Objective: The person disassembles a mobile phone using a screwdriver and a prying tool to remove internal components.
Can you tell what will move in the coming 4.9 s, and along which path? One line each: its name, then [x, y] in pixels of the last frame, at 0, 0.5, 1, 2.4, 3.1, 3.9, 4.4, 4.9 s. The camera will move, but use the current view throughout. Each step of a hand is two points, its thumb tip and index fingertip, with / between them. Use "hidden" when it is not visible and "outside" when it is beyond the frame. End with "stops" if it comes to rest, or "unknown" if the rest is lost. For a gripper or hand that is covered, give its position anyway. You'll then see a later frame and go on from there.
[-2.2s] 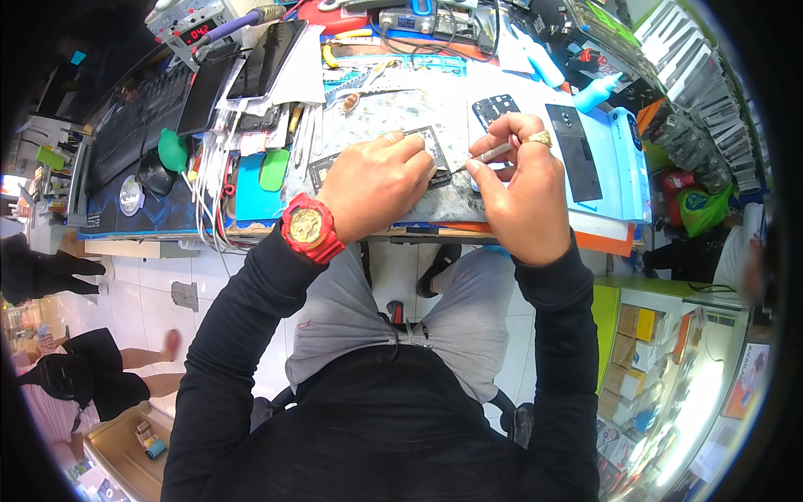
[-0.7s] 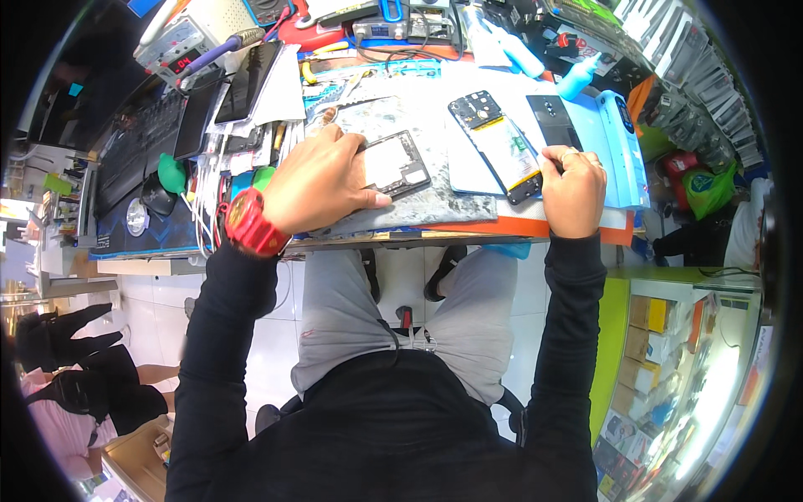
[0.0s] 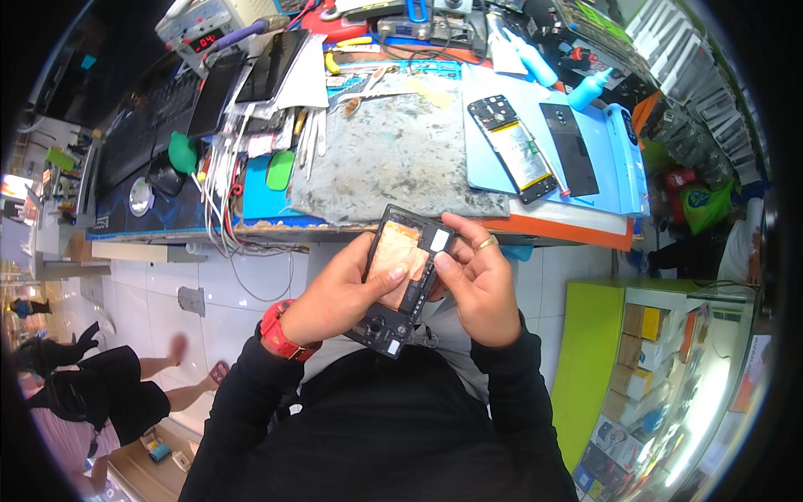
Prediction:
black phone frame with copper foil flap: [399, 281] [390, 320] [389, 332] [371, 349] [338, 342] [338, 348] [347, 345] [400, 357]
orange pry tool with yellow cap: hidden hidden hidden hidden hidden hidden [294, 176] [452, 317]
left hand: [403, 265]/[406, 242] [381, 301]/[396, 286] [387, 311]/[402, 296] [374, 315]/[385, 304] [335, 310]/[347, 301] [333, 323]/[343, 310] [351, 318]/[357, 304] [422, 333]/[422, 320]
right hand: [441, 257]/[445, 215] [436, 297]/[429, 262] [437, 292]/[432, 278] [406, 296]/[408, 282] [357, 112]/[359, 108] [207, 174]/[211, 164] [280, 204]/[283, 176] [443, 316]/[453, 308]

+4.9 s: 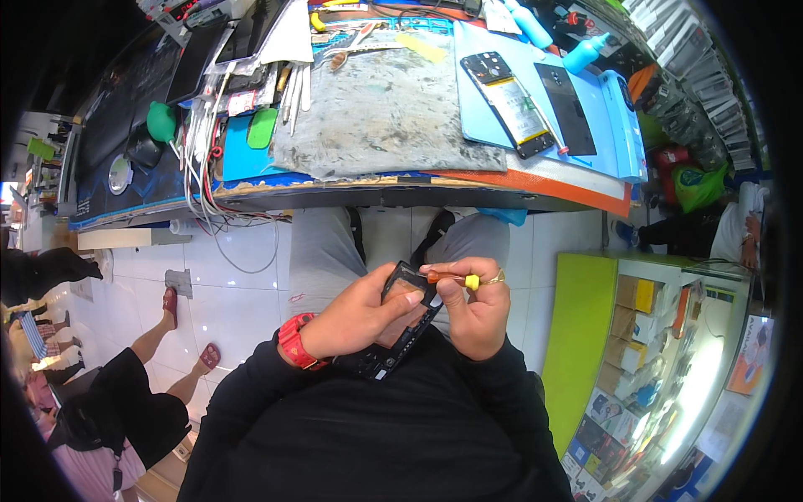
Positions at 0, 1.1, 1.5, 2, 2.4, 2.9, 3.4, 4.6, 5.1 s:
orange pry tool with yellow cap: [450, 279] [449, 288] [446, 296] [450, 300] [458, 291] [456, 292] [464, 288] [453, 294] [442, 289]
left hand: [418, 297]/[417, 284] [412, 297]/[411, 285] [414, 299]/[413, 285] [417, 310]/[412, 295] [421, 311]/[414, 297] [422, 310]/[418, 295] [416, 318]/[421, 287] [412, 307]/[416, 283] [417, 313]/[419, 286]
right hand: [441, 278]/[451, 270] [434, 287]/[449, 280] [427, 290]/[448, 285] [426, 299]/[449, 295] [442, 288]/[455, 285] [437, 288]/[453, 283] [454, 284]/[467, 279] [439, 298]/[448, 286] [434, 292]/[439, 280]

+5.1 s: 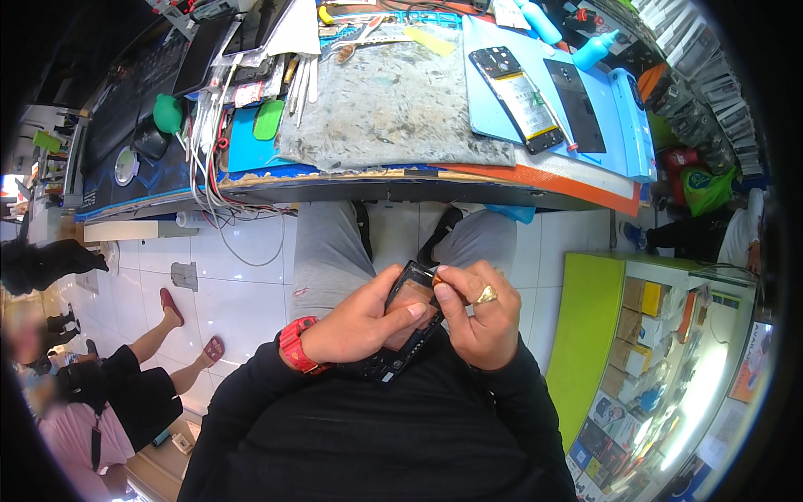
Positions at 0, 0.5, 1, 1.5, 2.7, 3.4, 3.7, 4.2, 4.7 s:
black phone frame with copper foil flap: [400, 325] [404, 326] [406, 332] [412, 336] [411, 332] [414, 337] [418, 338] stops
orange pry tool with yellow cap: [447, 284] [448, 282] [453, 307] [449, 295] [453, 295] [451, 302] [456, 300] [475, 294] [473, 293]
left hand: [421, 308]/[423, 281] [424, 308]/[422, 289] [428, 316]/[417, 299] [434, 323]/[423, 303] [428, 313]/[424, 298] [431, 320]/[422, 306] [436, 329]/[424, 314] [437, 337]/[436, 321] [437, 332]/[431, 319]
right hand: [439, 287]/[444, 274] [441, 286]/[445, 272] [435, 296]/[437, 278] [444, 299]/[446, 284] [448, 302]/[455, 286] [444, 306]/[448, 291] [457, 305]/[454, 293] stops

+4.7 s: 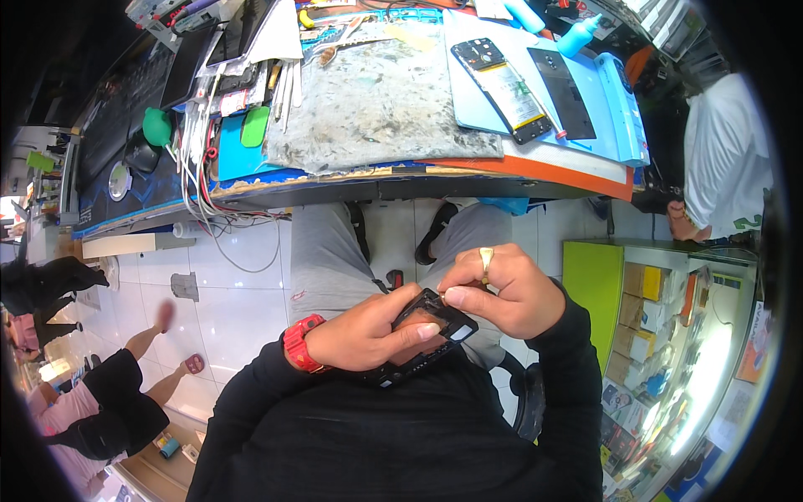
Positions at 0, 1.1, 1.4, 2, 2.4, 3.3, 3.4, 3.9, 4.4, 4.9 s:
black phone frame with copper foil flap: [418, 338] [415, 336] [405, 332] [409, 338] [415, 340] [405, 323] stops
orange pry tool with yellow cap: [467, 287] [457, 272] [459, 284] [462, 296] [470, 292] [504, 263] [474, 295] [455, 301] [452, 301] [417, 312]
left hand: [433, 329]/[427, 315] [417, 323]/[425, 290] [407, 316]/[411, 285] [414, 320]/[419, 290] [420, 332]/[426, 305] [403, 305]/[409, 258] [399, 300]/[397, 252] [398, 300]/[391, 253] stops
right hand: [451, 295]/[447, 292] [441, 282]/[440, 283] [449, 287]/[447, 282] [454, 299]/[453, 293] [454, 301]/[453, 296] [488, 267]/[482, 260] [460, 292]/[458, 284] [439, 298]/[441, 293] [438, 299]/[441, 293] [413, 321]/[421, 311]

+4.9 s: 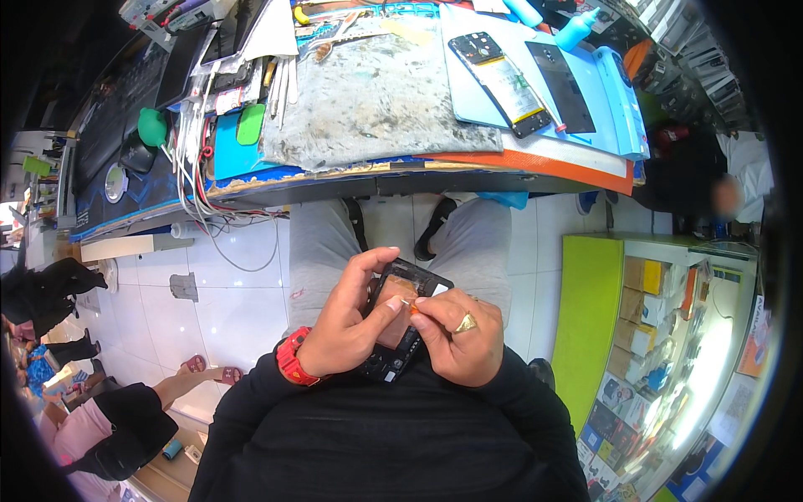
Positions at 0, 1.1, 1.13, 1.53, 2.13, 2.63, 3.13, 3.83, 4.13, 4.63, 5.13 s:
black phone frame with copper foil flap: [401, 320] [398, 320] [398, 320] [390, 322] [386, 323] [384, 324] [379, 322] [385, 316] [385, 318] [382, 325] [378, 316]
orange pry tool with yellow cap: [418, 309] [420, 329] [420, 329] [436, 314] [450, 303] [443, 305] [421, 289] [443, 253] [446, 256] [437, 259] [514, 201]
left hand: [397, 303]/[392, 252] [374, 295]/[387, 258] [373, 293]/[386, 257] [369, 294]/[387, 259] [372, 288]/[374, 263] [369, 289]/[365, 268] [380, 272]/[369, 262] [385, 274]/[386, 252] [386, 269]/[391, 258] [385, 269]/[387, 262] [368, 268]/[378, 245]
right hand: [414, 318]/[422, 308] [422, 312]/[417, 304] [422, 312]/[417, 304] [427, 312]/[423, 295] [420, 299]/[428, 276] [416, 304]/[423, 280] [403, 320]/[405, 272] [410, 260]/[406, 242] [408, 283]/[423, 238] [401, 275]/[412, 240] [518, 212]/[511, 193]

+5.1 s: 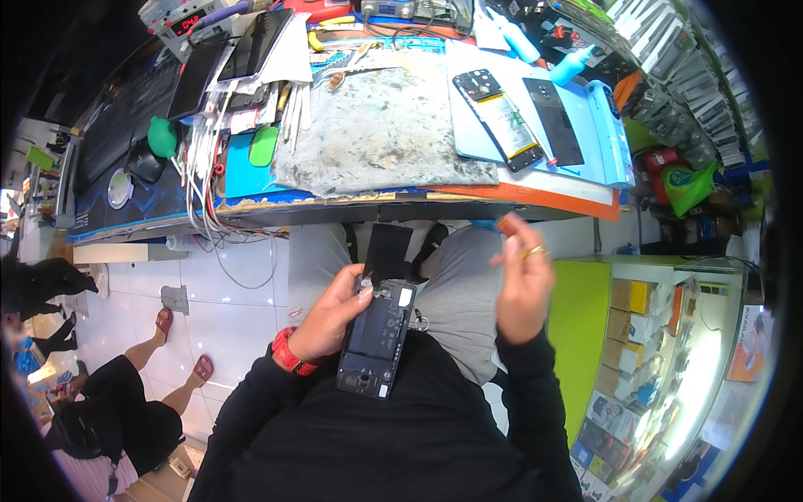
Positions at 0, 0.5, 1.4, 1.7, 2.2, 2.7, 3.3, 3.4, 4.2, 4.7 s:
black phone frame with copper foil flap: [378, 335] [367, 249] [381, 232] stops
silver screwdriver with red cap: [537, 133] [537, 133] [480, 155] [416, 163] [396, 150] [393, 148] [394, 143] [396, 138] [391, 142] [395, 145]
orange pry tool with yellow cap: [507, 230] [550, 126] [524, 124] stops
left hand: [370, 290]/[379, 269] [363, 213]/[369, 199] [377, 199]/[381, 190] [379, 196]/[381, 187] stops
right hand: [511, 240]/[505, 222] [549, 144]/[556, 144] [492, 162]/[499, 153] [421, 166]/[429, 154] [383, 161]/[403, 147] [386, 155]/[392, 138] [382, 157]/[395, 135] [384, 152]/[396, 132] [372, 164]/[386, 132] [381, 158]/[392, 132]

